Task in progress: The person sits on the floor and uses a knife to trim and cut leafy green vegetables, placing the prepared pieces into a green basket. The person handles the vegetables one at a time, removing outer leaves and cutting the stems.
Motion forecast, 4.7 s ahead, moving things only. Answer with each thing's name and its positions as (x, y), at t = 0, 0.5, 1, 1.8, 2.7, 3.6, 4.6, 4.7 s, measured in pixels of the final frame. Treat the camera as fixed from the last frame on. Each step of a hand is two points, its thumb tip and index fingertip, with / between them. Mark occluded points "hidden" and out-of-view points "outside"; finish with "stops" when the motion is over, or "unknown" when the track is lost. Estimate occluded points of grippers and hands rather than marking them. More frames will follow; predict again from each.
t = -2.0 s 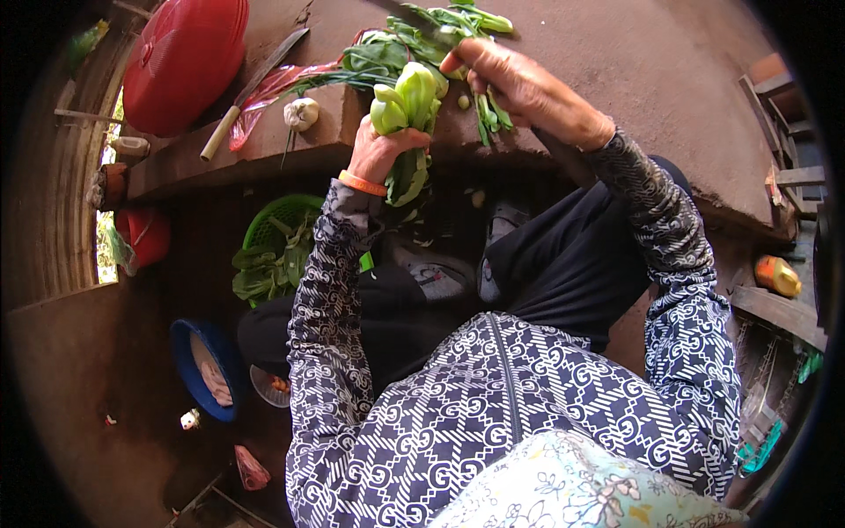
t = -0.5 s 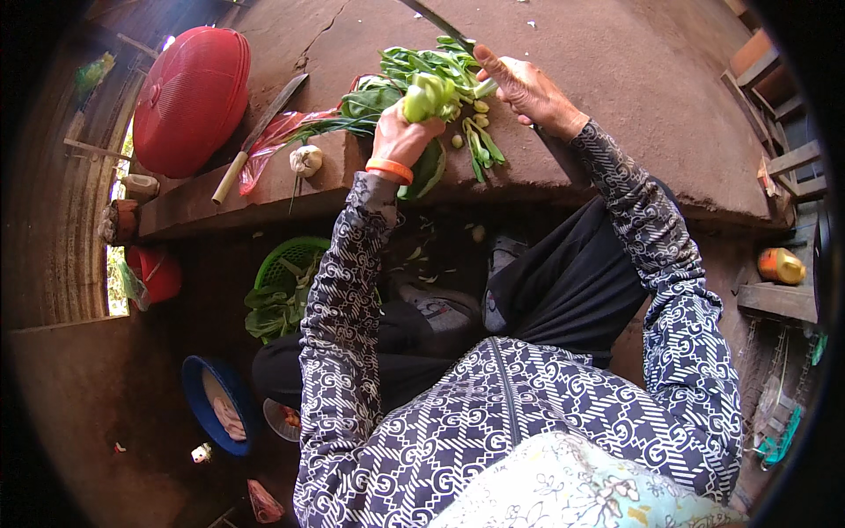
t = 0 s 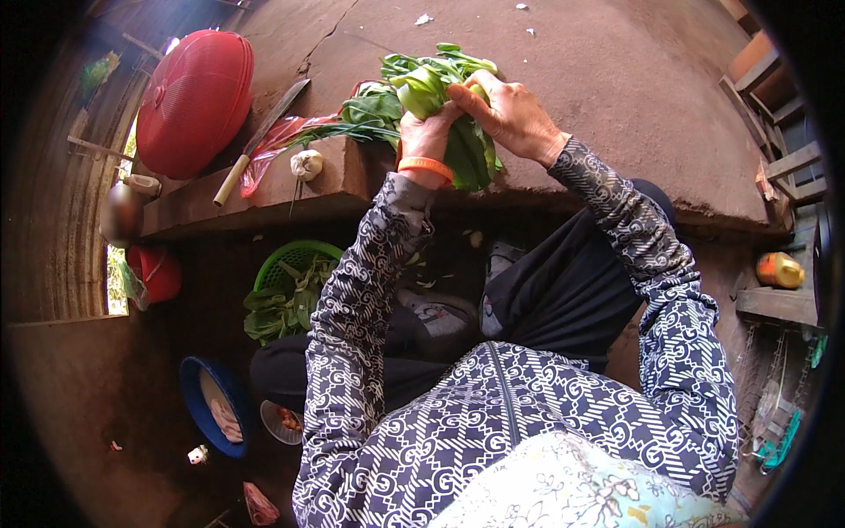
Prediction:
large knife with dark blade and handle: (457, 50) (450, 50) (418, 112) (488, 98) (344, 224) (335, 179) (334, 197) (329, 174)
bunch of bok choy: (436, 108) (441, 127) (432, 151) (355, 205) (374, 245) (322, 208) (325, 211) (329, 219)
left hand: (458, 97)/(452, 88) (457, 126)/(453, 110) (450, 140)/(429, 135) (377, 201)/(368, 180) (405, 253)/(383, 240) (340, 222)/(319, 198) (342, 230)/(335, 207) (343, 240)/(343, 215)
right hand: (454, 98)/(472, 92) (469, 77)/(490, 40) (446, 129)/(439, 86) (476, 95)/(491, 105) (360, 292)/(357, 233) (337, 212)/(356, 196) (343, 210)/(352, 210) (340, 186)/(345, 187)

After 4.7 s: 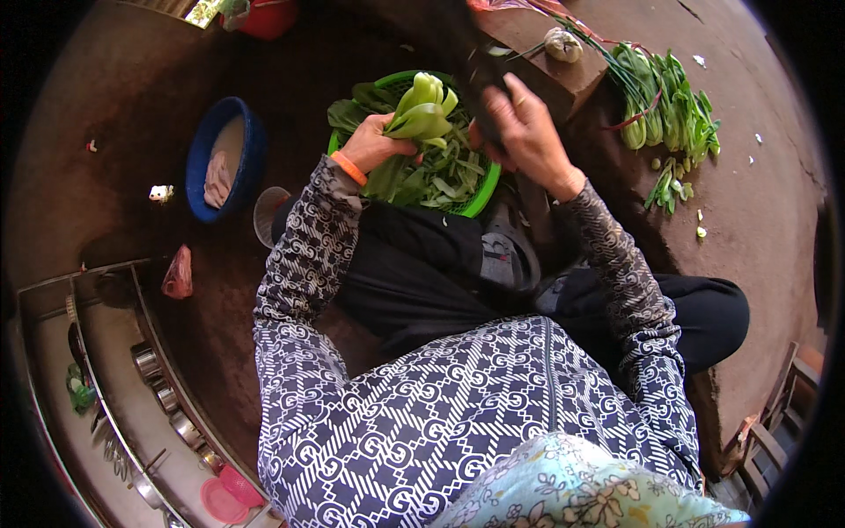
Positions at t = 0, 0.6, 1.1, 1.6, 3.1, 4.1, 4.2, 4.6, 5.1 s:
large knife with dark blade and handle: (481, 82) (476, 90) (447, 105) (449, 108) (432, 155) (476, 105) (508, 97) (650, 169) (700, 189)
bunch of bok choy: (415, 121) (411, 132) (406, 138) (406, 147) (397, 124) (392, 151) hidden hidden hidden
left hand: (414, 150)/(428, 129) (403, 170)/(428, 149) (408, 159)/(431, 140) (416, 158)/(432, 152) (385, 146)/(377, 138) (398, 151)/(389, 130) (409, 164)/(404, 140) (443, 179)/(452, 164) (413, 155)/(418, 149)
right hand: (485, 98)/(480, 104) (483, 103)/(481, 112) (461, 134)/(461, 131) (460, 131)/(464, 136) (446, 177)/(454, 179) (485, 119)/(480, 135) (526, 110)/(517, 124) (670, 141)/(644, 152) (725, 152)/(700, 152)

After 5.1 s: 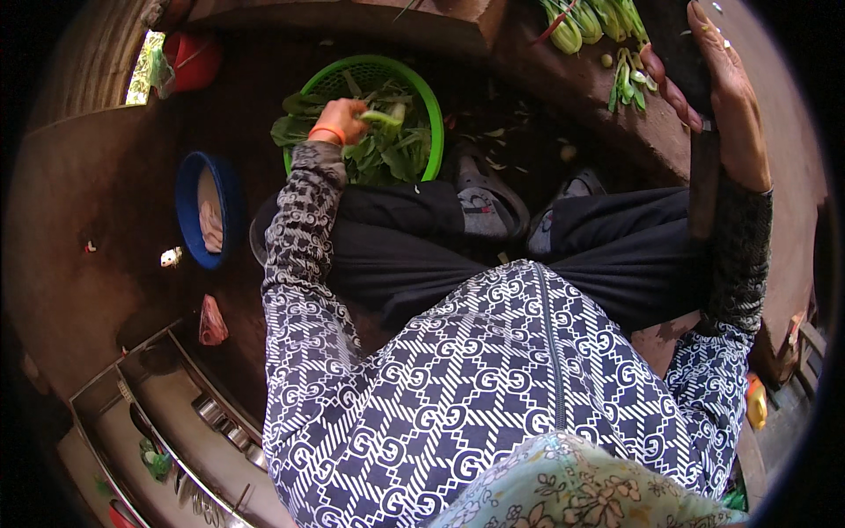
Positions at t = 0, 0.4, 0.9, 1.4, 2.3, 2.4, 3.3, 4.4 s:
large knife with dark blade and handle: (685, 63) (696, 66) (718, 72) (758, 96) (749, 45) (749, 41) outside (701, 68)
single small bok choy: hidden hidden hidden hidden (588, 32) (593, 29) (604, 16) (369, 67)
left hand: (367, 117)/(371, 109) (395, 129)/(403, 112) (339, 117)/(323, 101) (392, 67)/(381, 63) (592, 37)/(593, 21) (596, 30)/(601, 22) outside (385, 78)/(387, 64)
right hand: (702, 12)/(669, 16) (715, 37)/(678, 33) (744, 55)/(701, 39) unknown

